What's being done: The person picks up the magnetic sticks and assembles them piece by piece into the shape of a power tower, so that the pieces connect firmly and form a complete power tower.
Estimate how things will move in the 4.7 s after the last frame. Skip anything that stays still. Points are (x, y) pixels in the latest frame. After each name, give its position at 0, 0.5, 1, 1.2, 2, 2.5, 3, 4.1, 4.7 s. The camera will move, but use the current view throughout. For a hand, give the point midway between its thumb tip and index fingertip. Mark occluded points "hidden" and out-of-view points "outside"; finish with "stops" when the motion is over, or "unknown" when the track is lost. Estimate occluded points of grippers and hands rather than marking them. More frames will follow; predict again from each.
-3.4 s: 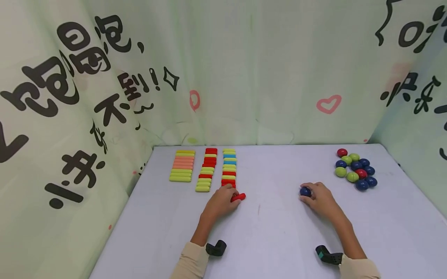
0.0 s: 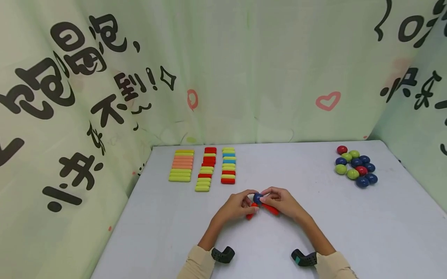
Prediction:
blue magnetic ball: (258, 198) (252, 201) (248, 197) (248, 197) (245, 195) (245, 196) (245, 199) (246, 202) (246, 202)
blue magnetic ball: (362, 181) (362, 181) (359, 180) (359, 183) (282, 187) (272, 192) (271, 195) (272, 195) (267, 187)
blue magnetic ball: (372, 178) (372, 178) (372, 178) (372, 178) (372, 178) (372, 178) (372, 178) (369, 189) (288, 201)
short red magnetic stick: (270, 209) (266, 208) (262, 201) (262, 199) (259, 193) (259, 194) (258, 197) (259, 198) (258, 193)
left hand: (263, 199) (262, 200) (260, 196) (259, 196) (256, 193) (257, 193) (256, 197) (258, 210) (261, 207)
right hand: (266, 196) (307, 176) (361, 176) (359, 181) (284, 186) (276, 190) (312, 180) (369, 190) (289, 202)

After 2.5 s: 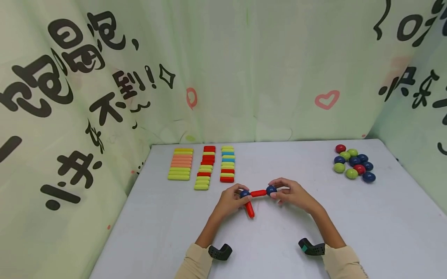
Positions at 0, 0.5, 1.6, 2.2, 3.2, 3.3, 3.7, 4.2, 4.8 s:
blue magnetic ball: (244, 195) (244, 197) (245, 201) (245, 201) (256, 204) (257, 207) (274, 223) (283, 223) (282, 222)
blue magnetic ball: (271, 191) (270, 193) (271, 193) (266, 186) (259, 182) (258, 183) (250, 206) (254, 216) (253, 216)
blue magnetic ball: (369, 177) (369, 177) (367, 188) (287, 199) (284, 203) (285, 203) (280, 196) (277, 195) (275, 194)
short red magnetic stick: (258, 193) (257, 195) (258, 196) (257, 192) (258, 193) (258, 195) (261, 214) (268, 220) (267, 219)
short red magnetic stick: (249, 209) (249, 211) (252, 212) (256, 207) (269, 205) (271, 205) (277, 209) stops
short red magnetic stick: (227, 180) (227, 180) (227, 180) (227, 180) (227, 180) (227, 180) (227, 179) (237, 190) (256, 201)
left hand: (256, 192) (255, 195) (257, 209) (260, 205) (243, 185) (237, 183) (235, 182) (244, 191) (263, 199)
right hand: (275, 189) (311, 179) (367, 189) (288, 200) (284, 204) (285, 204) (286, 200) (278, 194) (279, 194)

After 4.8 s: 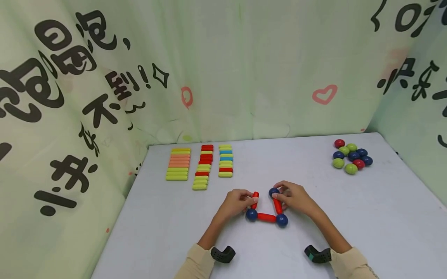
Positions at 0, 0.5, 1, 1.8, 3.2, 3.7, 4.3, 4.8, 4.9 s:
blue magnetic ball: (281, 220) (282, 221) (277, 211) (274, 201) stops
blue magnetic ball: (251, 215) (253, 216) (249, 213) (247, 201) stops
blue magnetic ball: (274, 193) (269, 193) (260, 189) (259, 180) (254, 183) stops
short red magnetic stick: (266, 218) (267, 218) (263, 212) (260, 201) stops
short red magnetic stick: (278, 206) (275, 207) (268, 199) (267, 190) stops
short red magnetic stick: (255, 200) (261, 201) (255, 198) (253, 190) stops
short lime-green magnetic stick: (200, 187) (200, 187) (200, 187) (200, 188) (241, 178) (256, 176) stops
left hand: (262, 197) (267, 199) (261, 196) (206, 188) (247, 179) (262, 176) (240, 172) (208, 180) (208, 180)
right hand: (278, 192) (273, 191) (271, 193) (271, 196) stops

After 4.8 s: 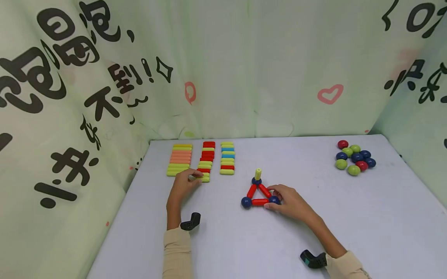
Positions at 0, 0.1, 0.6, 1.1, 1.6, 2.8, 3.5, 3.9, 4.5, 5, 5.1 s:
blue magnetic ball: (275, 201) (275, 201) (274, 201) (276, 198) (276, 198) (282, 194) (264, 200) stops
blue magnetic ball: (247, 202) (247, 202) (246, 202) (248, 200) (248, 201) (257, 185) (252, 180) stops
blue magnetic ball: (256, 181) (256, 181) (256, 181) (258, 180) (258, 179) (276, 173) (275, 180) stops
short red magnetic stick: (260, 201) (260, 201) (260, 202) (261, 200) (261, 199) (269, 190) (258, 191) hidden hidden hidden (257, 191)
short red magnetic stick: (265, 191) (265, 191) (265, 191) (266, 188) (266, 188) (279, 183) (270, 189) stops
short red magnetic stick: (251, 191) (251, 191) (251, 191) (253, 189) (254, 188) (266, 179) (263, 180) stops
short lime-green magnetic stick: (258, 174) (258, 174) (258, 173) (259, 172) (259, 171) (278, 165) (278, 173) stops
short lime-green magnetic stick: (203, 180) (203, 180) (204, 181) (231, 179) (247, 190) (257, 176) (252, 170) stops
short lime-green magnetic stick: (205, 175) (205, 175) (205, 175) (205, 175) (205, 175) (206, 177) (253, 183) (267, 190) stops
left hand: (209, 177) (209, 177) (211, 180) (238, 179) (254, 189) (213, 177) (258, 181) (271, 189) (271, 192) (268, 195) (263, 192)
right hand: (271, 197) (271, 197) (271, 197) (273, 195) (273, 195) (279, 187) (269, 197) (271, 199) (277, 194) (345, 162) (351, 162)

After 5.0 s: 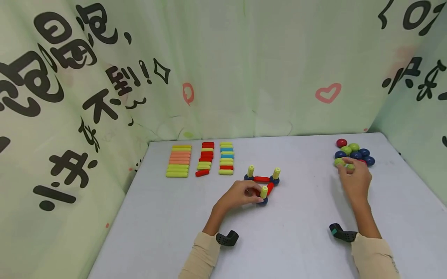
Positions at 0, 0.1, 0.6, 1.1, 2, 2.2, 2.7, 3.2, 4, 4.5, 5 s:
blue magnetic ball: (263, 201) (262, 201) (262, 200) (263, 200) (267, 203) (271, 204) (277, 193) stops
blue magnetic ball: (249, 177) (249, 178) (249, 178) (248, 178) (249, 183) (250, 186) (251, 190) (249, 190) (251, 192) (258, 205) (260, 208)
blue magnetic ball: (275, 181) (274, 181) (274, 181) (274, 181) (274, 181) (274, 180) (260, 173) (259, 172) (257, 174) (253, 181) (252, 183)
short red magnetic stick: hidden (256, 191) (256, 190) (256, 189) (258, 192) (261, 195) (264, 192) (263, 191) (264, 192) (269, 197) (270, 197)
short red magnetic stick: (261, 179) (261, 179) (261, 179) (262, 179) (261, 182) (262, 183) (256, 181) (256, 180) (255, 181) (255, 187) (255, 195)
short lime-green magnetic stick: (277, 174) (277, 174) (276, 174) (276, 173) (276, 175) (276, 175) (262, 166) (261, 166) (258, 167) (255, 174) (253, 176)
short lime-green magnetic stick: (251, 171) (251, 172) (250, 171) (250, 171) (250, 175) (251, 179) (251, 184) (251, 183) (252, 187) (257, 196) (260, 199)
short lime-green magnetic stick: (264, 192) (264, 192) (264, 192) (264, 192) (269, 195) (273, 196) (278, 184) stops
lime-green magnetic ball: (350, 167) (353, 168) (353, 173) (321, 167) (279, 167) (280, 167) (264, 158) (263, 157) (260, 158) (256, 164) (255, 167)
lime-green magnetic ball: (339, 162) (339, 162) (339, 162) (339, 162) (339, 162) (339, 162) (341, 161) (334, 165) (280, 174) stops
left hand: (267, 195) (262, 192) (256, 175) (256, 175) (258, 182) (260, 185) (261, 188) (260, 188) (261, 191) (259, 200) (259, 180)
right hand: (343, 161) (350, 161) (355, 170) (323, 164) (290, 161) (312, 155) (339, 156) (335, 162) (284, 173) (331, 144) (351, 147)

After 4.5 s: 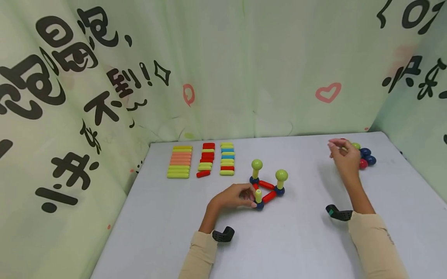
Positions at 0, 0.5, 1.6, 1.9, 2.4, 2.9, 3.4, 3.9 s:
blue magnetic ball: (259, 205) (261, 208) (270, 211) (268, 210) (267, 209) (266, 210) stops
short red magnetic stick: (256, 188) (256, 195) (260, 199) (259, 197) (258, 197) stops
short lime-green magnetic stick: (256, 174) (254, 177) (253, 183) (252, 181) (251, 181) stops
short lime-green magnetic stick: (258, 196) (261, 200) (270, 203) (268, 201) (267, 202) stops
lime-green magnetic ball: (257, 164) (255, 168) (253, 173) (252, 171) stops
lime-green magnetic ball: (346, 149) (346, 148) (336, 139) (295, 163) (266, 192) stops
left hand: (260, 200) (260, 181) (259, 188) (258, 186) (258, 185) (257, 185) (240, 176) (185, 175)
right hand: (332, 143) (352, 146) (338, 137) (299, 163) (271, 191) (271, 192) (291, 166) (278, 184)

